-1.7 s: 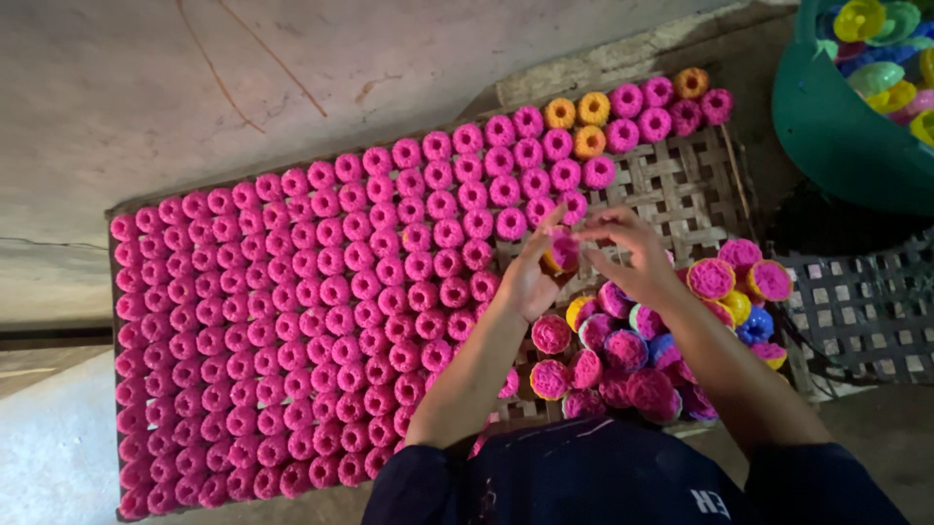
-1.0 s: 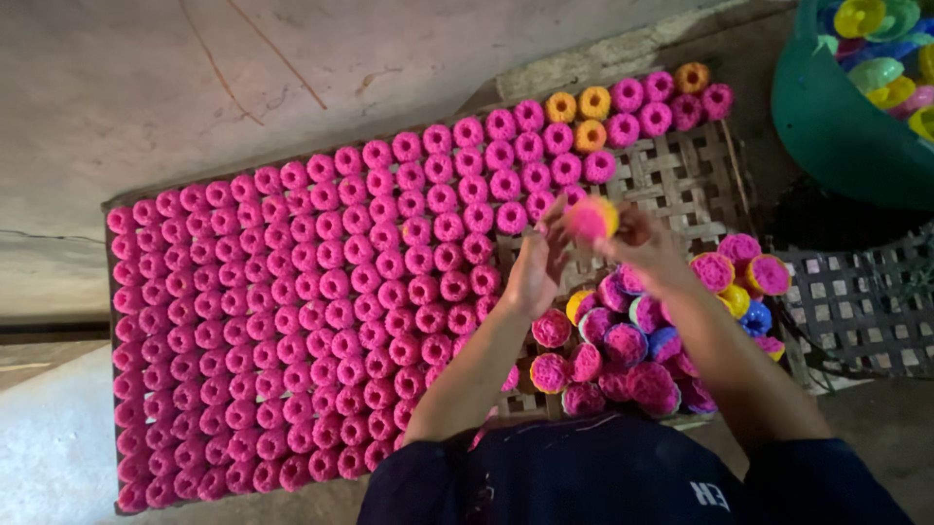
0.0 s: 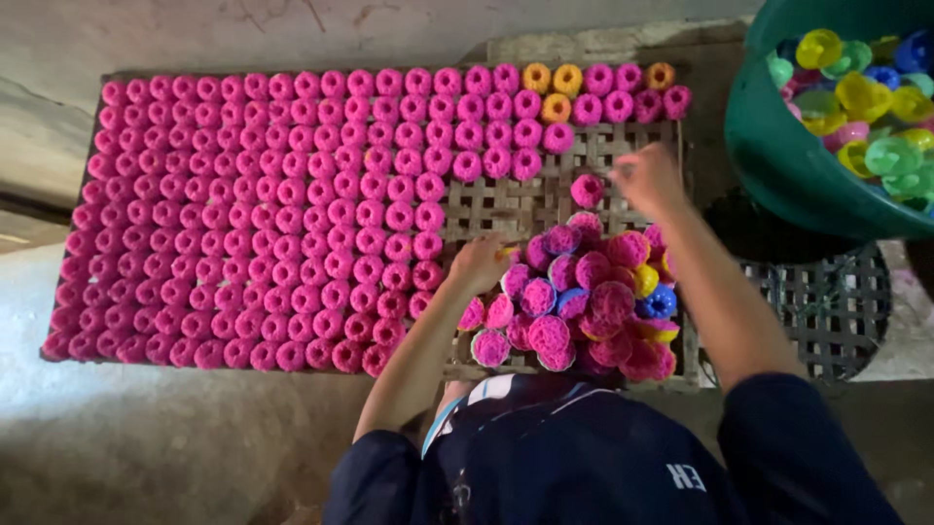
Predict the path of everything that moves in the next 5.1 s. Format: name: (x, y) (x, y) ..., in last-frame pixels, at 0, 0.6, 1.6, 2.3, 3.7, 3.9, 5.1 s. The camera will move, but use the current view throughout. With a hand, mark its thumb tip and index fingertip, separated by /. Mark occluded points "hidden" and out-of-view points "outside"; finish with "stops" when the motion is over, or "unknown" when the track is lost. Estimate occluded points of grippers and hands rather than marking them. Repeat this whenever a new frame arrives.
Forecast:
pink ring cake: (587, 190) (555, 170) (557, 162) stops
yellow plastic mold: (505, 252) (480, 225) (480, 198) (502, 192) hidden hidden hidden
pink ring cake: hidden (498, 233) hidden (532, 191) (537, 204) (540, 203) (598, 175)
mint green plastic mold: hidden hidden (570, 205) (626, 155) outside hidden hidden
pink ring cake: hidden hidden (570, 189) hidden (578, 139) (596, 143) (589, 139)
left hand: (510, 260)/(504, 239) (483, 234)/(475, 208) (490, 223)/(473, 198) (513, 212)/(497, 177) (533, 206)/(524, 198) (535, 212)/(525, 198) (587, 184)/(579, 141)
right hand: (623, 175)/(626, 166) (556, 161)/(571, 154) (576, 201)/(570, 199) (619, 183)/(638, 156) (577, 154)/(573, 144) (582, 164)/(601, 143) (600, 168)/(598, 161)

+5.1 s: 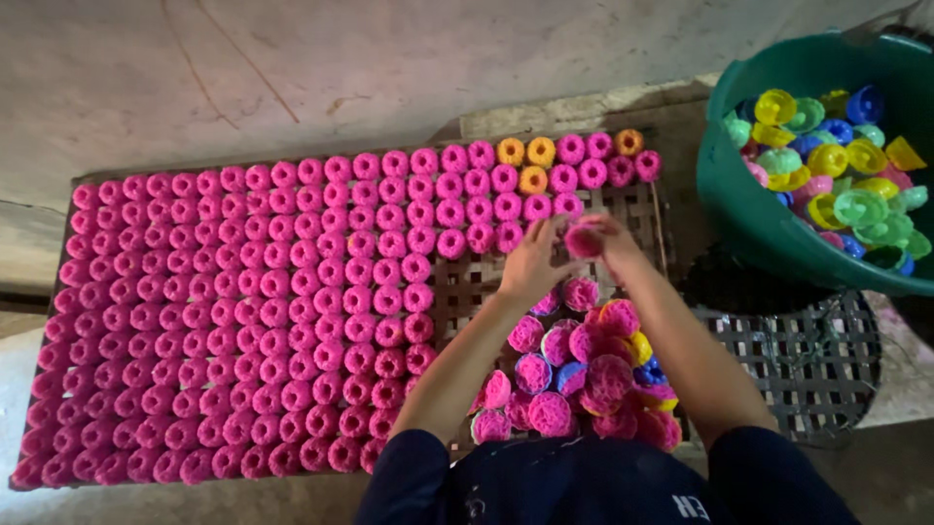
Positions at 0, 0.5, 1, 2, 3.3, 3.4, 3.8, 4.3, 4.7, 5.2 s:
mint green plastic mold: (581, 298) (581, 298) (581, 298) (630, 243) (921, 190) stops
pink ring cake: (581, 293) (581, 293) (581, 293) (581, 293) (581, 293) (581, 293) (581, 293) (581, 293) (642, 246) (616, 205)
blue plastic mold: hidden (542, 301) (542, 301) (542, 301) (542, 301) (542, 301) (587, 264) (847, 157) (796, 209) (796, 209)
pink ring cake: hidden (542, 297) (542, 297) (547, 313) hidden hidden hidden (548, 262) (548, 262) (561, 263)
left hand: (573, 259)/(561, 218) (540, 262)/(537, 238) (532, 290)/(528, 269) (552, 328)/(542, 283) (522, 353)/(541, 315) (520, 355)/(538, 318) (512, 354)/(536, 319) (507, 346)/(537, 316) (529, 271)/(518, 254) (563, 272)/(549, 254)
right hand: (583, 230)/(580, 222) (578, 236)/(587, 216) (572, 284)/(575, 253) (619, 260)/(644, 240) (618, 272)/(624, 265) (618, 268)/(619, 260) (585, 275)/(600, 258) (817, 200)/(830, 187) (627, 240)/(625, 228) (615, 202)/(631, 187)

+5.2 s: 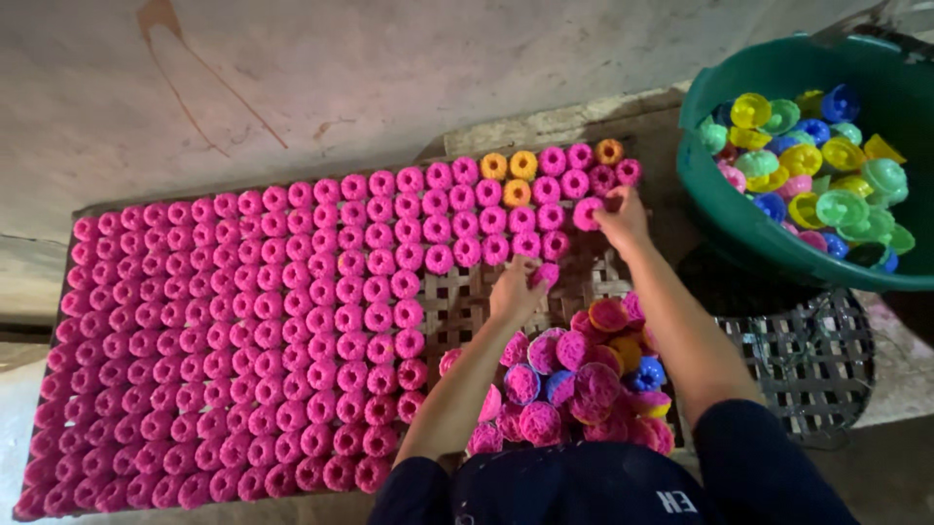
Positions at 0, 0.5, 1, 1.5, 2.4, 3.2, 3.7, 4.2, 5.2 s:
pink ring cake: (544, 273) (548, 292) (556, 270) (582, 238) stops
magenta plastic mold: hidden hidden hidden hidden (528, 300) (837, 118) stops
pink ring cake: hidden hidden hidden hidden (520, 302) (511, 283) (511, 283) (518, 277) (529, 267)
light pink plastic mold: hidden hidden hidden hidden hidden (534, 310) (545, 282) (810, 185) (810, 185)
pink ring cake: hidden hidden hidden hidden hidden (527, 309) (540, 292) (539, 299) (607, 206)
left hand: (547, 282)/(533, 265) (555, 302)/(550, 280) (509, 311)/(505, 291) (501, 375)/(520, 334) (495, 351)/(477, 299) (542, 339)/(522, 287) (508, 316)/(482, 275) (515, 280)/(501, 270) (534, 280)/(516, 257)
right hand: (596, 211)/(611, 195) (586, 218)/(593, 214) (563, 268)/(573, 254) (582, 235)/(595, 227) (525, 307)/(533, 281) (577, 292)/(578, 279) (545, 299)/(554, 278) (590, 264)/(591, 249) (601, 209)/(619, 198)

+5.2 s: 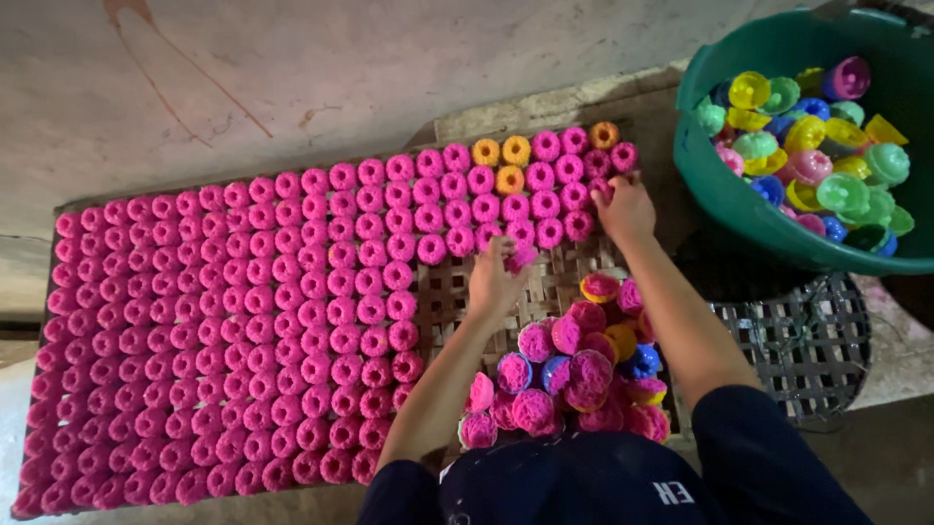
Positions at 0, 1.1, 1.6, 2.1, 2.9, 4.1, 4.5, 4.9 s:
pink ring cake: (521, 255) (629, 178) (632, 185) stops
yellow plastic mold: (598, 292) (598, 292) (569, 277) (561, 265) (621, 234) (598, 254) stops
pink ring cake: (600, 284) (600, 284) (574, 282) (554, 269) hidden hidden hidden (595, 287)
mint green plastic mold: hidden hidden hidden hidden hidden (531, 308) (520, 282) (523, 287)
pink ring cake: hidden hidden hidden hidden hidden (546, 326) (557, 282) (631, 229)
left hand: (527, 267)/(509, 244) (531, 294)/(522, 259) (560, 301)/(552, 281) (546, 294)/(535, 260) (536, 355)/(534, 321) (541, 331)/(542, 277) (533, 299)/(527, 265) (540, 300)/(529, 267)
right hand: (596, 193)/(614, 181) (618, 179)/(636, 163) (589, 285)/(591, 278) (567, 277)/(582, 255) (609, 268)/(637, 228) (546, 335)/(544, 309) (585, 274)/(570, 265) (626, 227)/(645, 207)

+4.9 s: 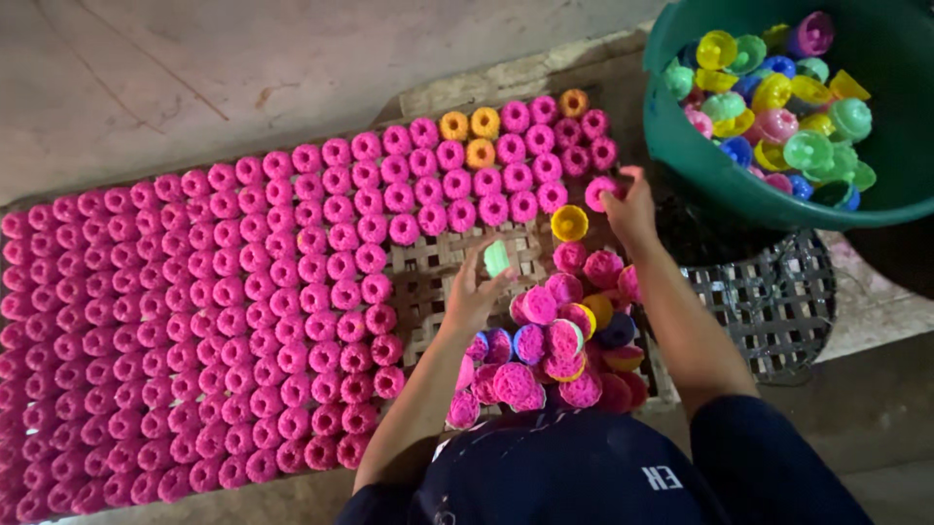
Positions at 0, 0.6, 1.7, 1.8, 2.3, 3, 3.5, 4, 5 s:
yellow plastic mold: (569, 223) (569, 223) (569, 223) (569, 223) (569, 223) (569, 223) (580, 199) hidden hidden
pink ring cake: (569, 257) (569, 257) (614, 183) stops
mint green plastic mold: (496, 260) (481, 267) (583, 216) (584, 216) (580, 218) (709, 133) hidden hidden hidden
pink ring cake: (601, 194) (575, 192) stops
blue plastic mold: hidden hidden hidden hidden hidden (472, 344) (472, 344) (477, 337) (384, 320)
pink ring cake: hidden hidden hidden hidden hidden (471, 347) (471, 347) (475, 347) (387, 314)
left hand: (514, 272)/(501, 239) (495, 278)/(484, 247) (586, 237)/(586, 200) (582, 235)/(582, 203) (580, 235)/(579, 202) (520, 264)/(513, 229) (481, 368)/(463, 325) (468, 343)/(463, 327) (374, 315)/(388, 302)
right hand: (599, 194)/(617, 173) (581, 217)/(603, 210) (615, 180)/(635, 162) (609, 177)/(632, 159) (608, 166)/(618, 155) (651, 153)/(721, 95) (591, 218)/(596, 187) (570, 264)/(558, 250) (407, 311)/(405, 298)

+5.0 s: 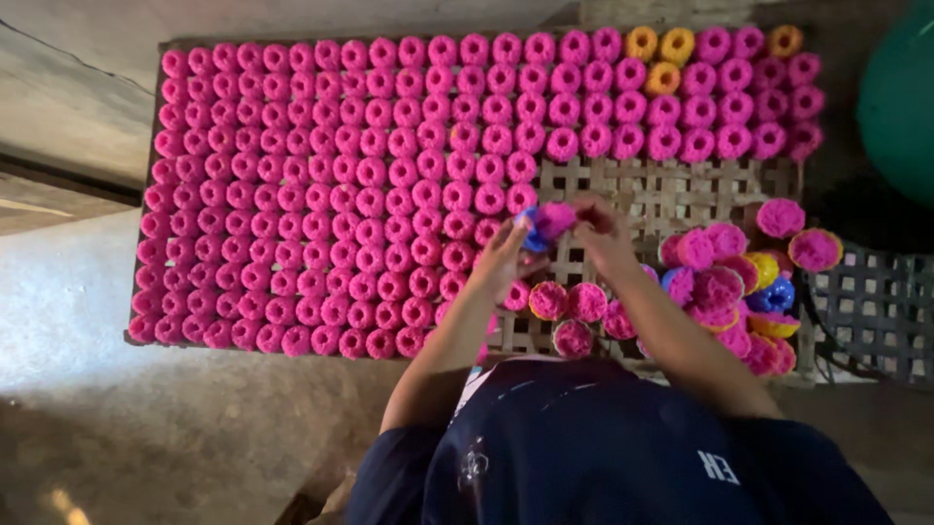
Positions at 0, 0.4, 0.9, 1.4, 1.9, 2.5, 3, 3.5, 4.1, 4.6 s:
blue plastic mold: (533, 230) (501, 225) (474, 245) (516, 283) (519, 285) (498, 264) (493, 267) (503, 269) (518, 271) (497, 272)
pink ring cake: (556, 220) (564, 193) (547, 171) stops
yellow plastic mold: (547, 303) (547, 303) (547, 303) (535, 275) (534, 277) (517, 263) (511, 266) (537, 284) (531, 290) (510, 275)
pink ring cake: (547, 300) (547, 300) (547, 300) (545, 275) (547, 283) (565, 207) (554, 204) stops
light pink plastic mold: (587, 305) (587, 305) (587, 305) (587, 305) (587, 305) (587, 305) (587, 305) (551, 276) (535, 270) (521, 273)
pink ring cake: (587, 302) (587, 302) (587, 302) (587, 302) (587, 302) (587, 302) (587, 302) (561, 274) (550, 277) (576, 240)
left hand: (523, 224)/(530, 217) (507, 224)/(502, 221) (473, 245)/(465, 236) (507, 273)/(520, 259) (524, 279)/(533, 262) (510, 261)/(507, 246) (502, 263)/(499, 248) (522, 264)/(542, 256) (532, 269)/(538, 252) (516, 270)/(509, 255)
right hand: (568, 224)/(568, 211) (569, 194)/(582, 178) (552, 176)/(570, 160) (531, 312)/(540, 254) (548, 300)/(546, 283) (568, 208)/(581, 190) (576, 232)/(562, 216) (555, 306)/(558, 234) (561, 280)/(562, 263) (571, 246)/(581, 225)

